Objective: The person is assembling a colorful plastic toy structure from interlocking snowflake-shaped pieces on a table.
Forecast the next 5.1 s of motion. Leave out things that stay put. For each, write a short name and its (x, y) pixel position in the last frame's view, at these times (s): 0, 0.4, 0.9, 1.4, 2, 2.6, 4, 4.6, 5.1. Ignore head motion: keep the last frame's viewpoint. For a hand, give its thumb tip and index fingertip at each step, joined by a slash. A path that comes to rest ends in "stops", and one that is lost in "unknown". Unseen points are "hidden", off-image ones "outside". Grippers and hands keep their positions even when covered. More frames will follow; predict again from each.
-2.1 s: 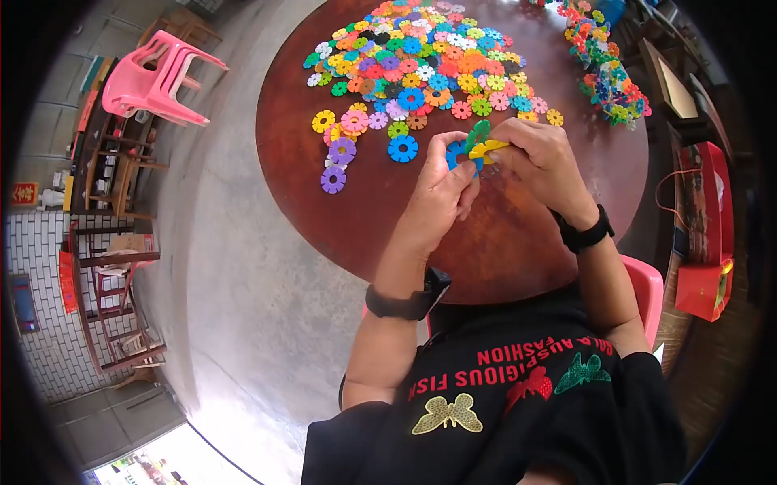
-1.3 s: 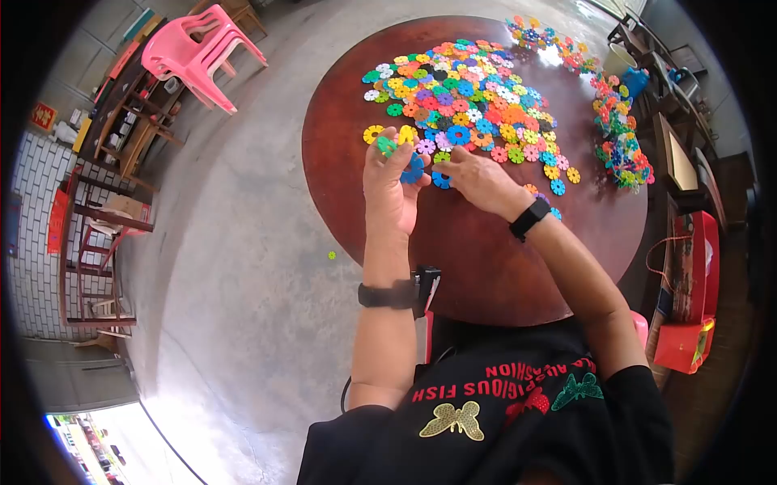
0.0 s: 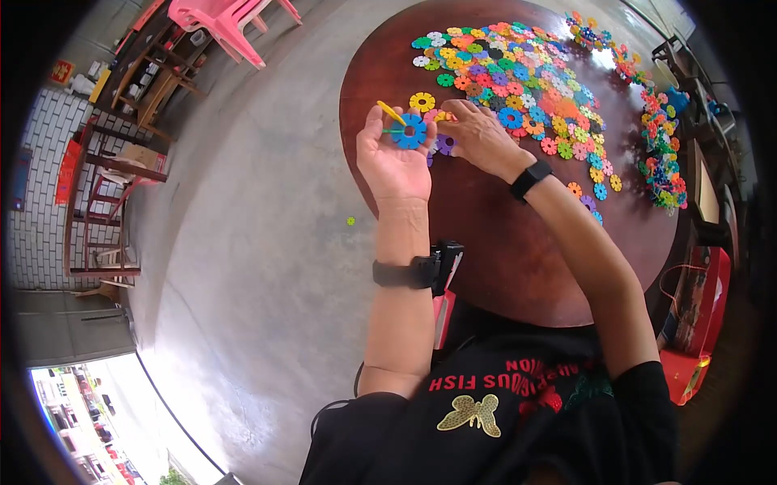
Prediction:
snowflake toy assembly with blue hub: (407, 131) (479, 154) (513, 177) (520, 189) (485, 160) (490, 152) (521, 162) (527, 159) (528, 164)
purple snowflake piece: (444, 143) (546, 160) (558, 177) (547, 189) (517, 156) (514, 134) (539, 143) stops
left hand: (370, 120)/(382, 111) (453, 111)/(478, 117) (504, 126)/(520, 144) (519, 138)/(525, 164) (472, 114)/(490, 126) (474, 118)/(484, 119) (527, 158)/(509, 139) (520, 143)/(506, 139) (521, 150)/(517, 137)
right hand: (452, 151)/(435, 130) (544, 163)/(547, 155) (552, 181)/(552, 172) (538, 197)/(541, 186) (570, 183)/(574, 160) (555, 204)/(553, 185) (557, 190)/(567, 186) stops

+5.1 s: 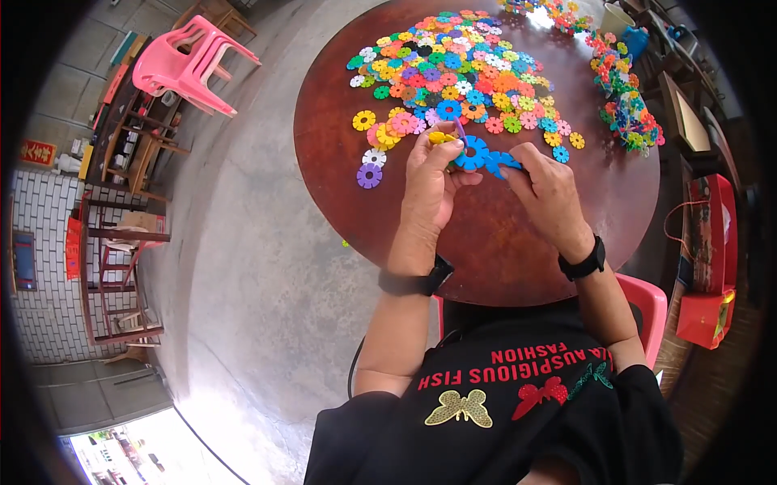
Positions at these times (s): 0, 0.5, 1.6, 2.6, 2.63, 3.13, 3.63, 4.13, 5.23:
snowflake toy assembly with blue hub: (467, 150) (471, 154) (471, 157) (480, 159) (480, 160) (486, 164) (456, 146) (447, 143) (453, 148)
purple snowflake piece: (461, 130) (461, 132) (461, 138) (471, 139) (471, 139) (475, 141) (448, 126) (434, 121) (449, 125)
blue snowflake piece: (501, 164) (504, 162) (501, 167) (510, 167) (510, 167) (506, 169) (481, 157) (468, 154) (471, 166)
left hand: (455, 140)/(451, 128) (464, 141)/(464, 144) (476, 159)/(460, 145) (481, 160)/(467, 147) (482, 161)/(468, 147) (486, 165)/(470, 151) (453, 152)/(442, 137) (442, 151)/(431, 132) (434, 152)/(444, 139)
right hand: (505, 169)/(516, 164) (507, 168)/(519, 161) (505, 173)/(515, 170) (514, 173)/(525, 169) (513, 174)/(525, 169) (507, 176)/(518, 174) (509, 180)/(516, 162) (562, 164)/(557, 150) (553, 141)/(561, 129)

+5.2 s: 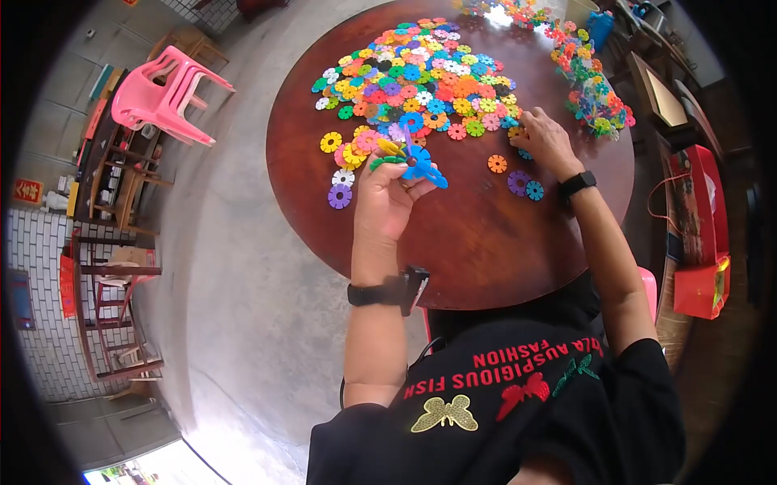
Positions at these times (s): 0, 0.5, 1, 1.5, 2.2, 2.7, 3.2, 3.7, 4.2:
snowflake toy assembly with blue hub: (413, 159) (270, 191) (295, 179) (345, 151) (413, 152) (428, 152) (429, 155) (437, 165) (422, 159)
purple snowflake piece: (407, 137) (338, 152) (281, 169) (330, 151) (413, 128) (425, 131) (425, 133) (437, 144) (420, 139)
blue snowflake piece: (432, 175) (285, 181) (311, 171) (368, 156) (428, 173) (441, 175) (443, 177) (452, 187) (439, 179)
yellow snowflake piece: hidden hidden hidden (398, 177) (459, 145) (458, 152) (458, 155) (457, 165) (445, 159)
pink snowflake piece: (365, 140) (365, 140) (397, 160) (430, 182) (484, 189) stops
left hand: (395, 165)/(404, 151) (263, 195)/(268, 189) (283, 185)/(290, 178) (339, 160)/(335, 151) (402, 157)/(394, 134) (418, 158)/(406, 134) (419, 158)/(409, 138) (430, 165)/(422, 139) (412, 161)/(402, 132)
right hand: (517, 137)/(524, 124) (439, 143)/(424, 127) (368, 161)/(347, 156) (451, 192)/(433, 174) (464, 147)/(470, 147) (465, 157)/(470, 149) (466, 161)/(470, 155) (463, 169)/(467, 165) (466, 159)/(469, 150)

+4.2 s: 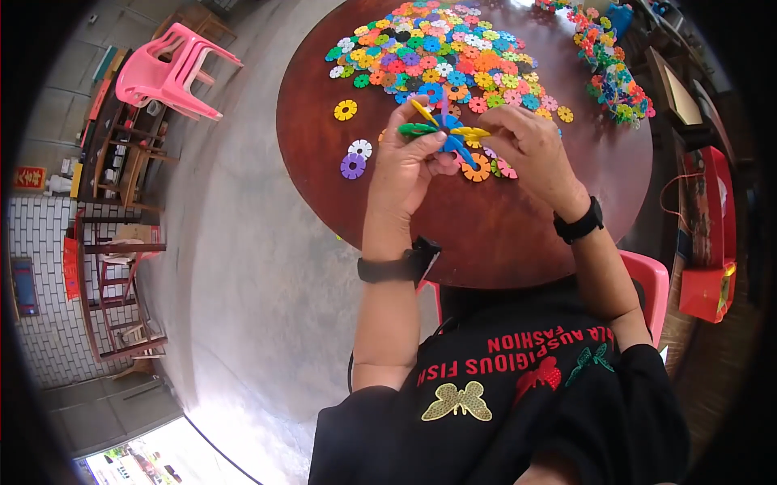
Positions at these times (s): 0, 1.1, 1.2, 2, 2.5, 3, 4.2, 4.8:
snowflake toy assembly with blue hub: (446, 131) (394, 127) (399, 127) (434, 133) (442, 133) (457, 137) (423, 117) (459, 125)
purple snowflake piece: (444, 110) (407, 103) (414, 104) (453, 111) (459, 114) (467, 112) (397, 117) (432, 124)
blue snowflake piece: (463, 153) (400, 150) (402, 151) (427, 158) (439, 161) (467, 163) (440, 101) (477, 106)
yellow snowflake piece: (470, 132) (420, 139) (423, 140) (449, 151) (459, 153) (484, 146) (406, 138) (436, 146)
pink snowflake piece: (509, 167) (461, 136) (465, 130) (467, 131) (464, 130) (483, 121) (407, 103) (442, 111)
orange snowflake piece: (476, 167) (476, 167) (476, 167) (476, 167) (476, 167) (476, 167) (478, 159) (484, 121)
left hand: (436, 131)/(425, 102) (369, 119)/(381, 99) (373, 118)/(386, 97) (418, 128)/(421, 100) (429, 122)/(437, 102) (381, 106)/(413, 92) (399, 125)/(401, 118) (430, 128)/(434, 104)
right hand: (492, 134)/(495, 125) (469, 139)/(469, 125) (472, 133)/(472, 120) (474, 133)/(480, 129) (475, 131)/(476, 127) (492, 128)/(485, 123) (489, 161)/(492, 151) (495, 129)/(500, 120)

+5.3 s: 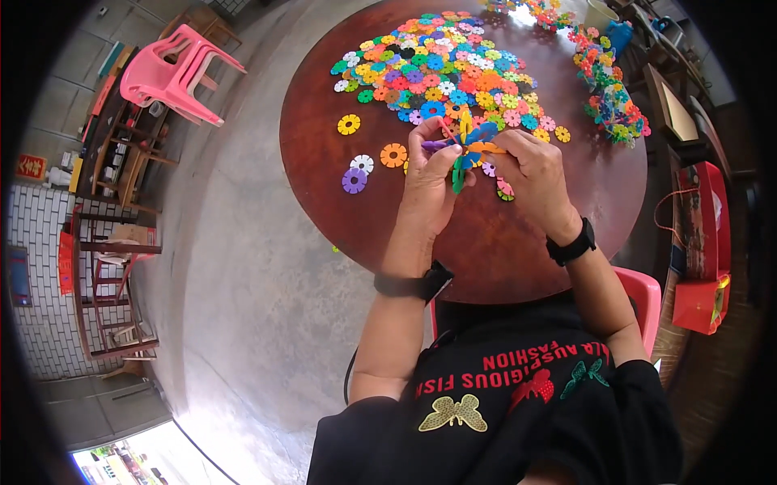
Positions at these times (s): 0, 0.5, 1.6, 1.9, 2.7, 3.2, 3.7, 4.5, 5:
snowflake toy assembly with blue hub: (465, 148) (465, 146) (319, 137) (349, 133) (395, 137) (370, 136) (378, 133) (438, 136) (447, 144)
blue snowflake piece: (483, 131) (478, 123) (309, 119) (339, 113) (393, 112) (367, 117) (377, 113) (440, 116) hidden
yellow snowflake piece: (444, 166) (452, 169) (326, 158) (356, 154) (394, 158) (372, 156) (377, 154) (433, 159) (443, 168)
pink snowflake piece: (447, 130) (443, 133) (293, 152) (312, 148) (367, 138) hidden hidden (407, 128) (416, 138)
orange snowflake piece: (486, 147) (487, 133) (325, 118) (356, 113) (407, 120) (382, 119) (392, 118) (457, 121) (467, 130)
orange snowflake piece: (393, 155) (393, 155) (465, 162) (471, 165) (478, 159) (475, 141) (450, 128) stops
yellow snowflake piece: hidden hidden hidden (480, 194) (480, 194) (480, 194) (480, 195) (464, 136) (469, 146)
left hand: (455, 144)/(441, 123) (431, 131)/(436, 125) (295, 151)/(295, 147) (325, 143)/(329, 138) (369, 132)/(380, 134) (344, 135)/(356, 131) (346, 134)/(363, 128) (405, 129)/(410, 120) (423, 140)/(427, 133)
right hand: (489, 154)/(497, 148) (499, 148)/(501, 134) (453, 204)/(431, 192) (499, 157)/(483, 138) (475, 162)/(486, 152) (483, 138)/(480, 121) (488, 197)/(485, 173) (471, 141)/(472, 127) (478, 151)/(487, 141)

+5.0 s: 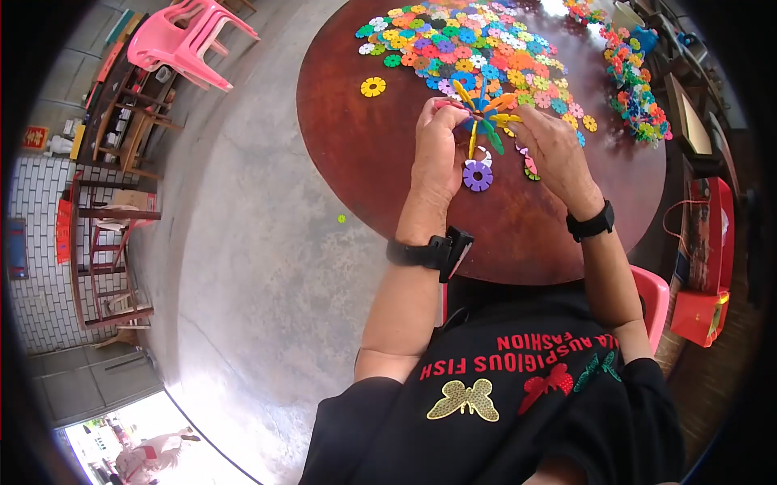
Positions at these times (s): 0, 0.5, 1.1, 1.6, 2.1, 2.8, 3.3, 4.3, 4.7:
snowflake toy assembly with blue hub: (478, 115) (488, 126) (521, 80) (499, 74) (433, 91) (427, 94) (432, 101) (472, 108) (474, 110)
purple snowflake piece: hidden hidden hidden hidden (407, 109) (400, 96) (407, 93) (444, 103) (443, 102)
yellow snowflake piece: (472, 139) (479, 144) (520, 102) (492, 94) (435, 117) (414, 112) (413, 111) (453, 127) (452, 128)
pink snowflake piece: (447, 105) (454, 110) (488, 70) (459, 62) (399, 87) (402, 77) (417, 79) (453, 83) (457, 83)
orange snowflake piece: (501, 103) hidden hidden hidden (454, 74) (452, 87) (466, 94) (499, 112) (502, 114)
yellow snowflake piece: (504, 119) (505, 124) (550, 84) (514, 87) (462, 95) (451, 106) (453, 120) (494, 132) (497, 132)
purple snowflake piece: (477, 176) (477, 176) (477, 176) (477, 176) (477, 176) (488, 182) (500, 180) (522, 178) (525, 177)
left hand: (455, 108)/(458, 102) (470, 114)/(462, 113) (449, 77)/(481, 71) (476, 87)/(475, 63) (408, 98)/(417, 84) (402, 94)/(422, 85) (415, 101)/(437, 90) (404, 91)/(484, 86) (411, 90)/(487, 81)
right hand: (511, 125)/(520, 117) (516, 132)/(514, 124) (556, 98)/(550, 81) (538, 85)/(529, 66) (504, 118)/(500, 102) (494, 198)/(477, 175) (511, 188)/(506, 184) (523, 186)/(513, 163) (532, 187)/(527, 163)

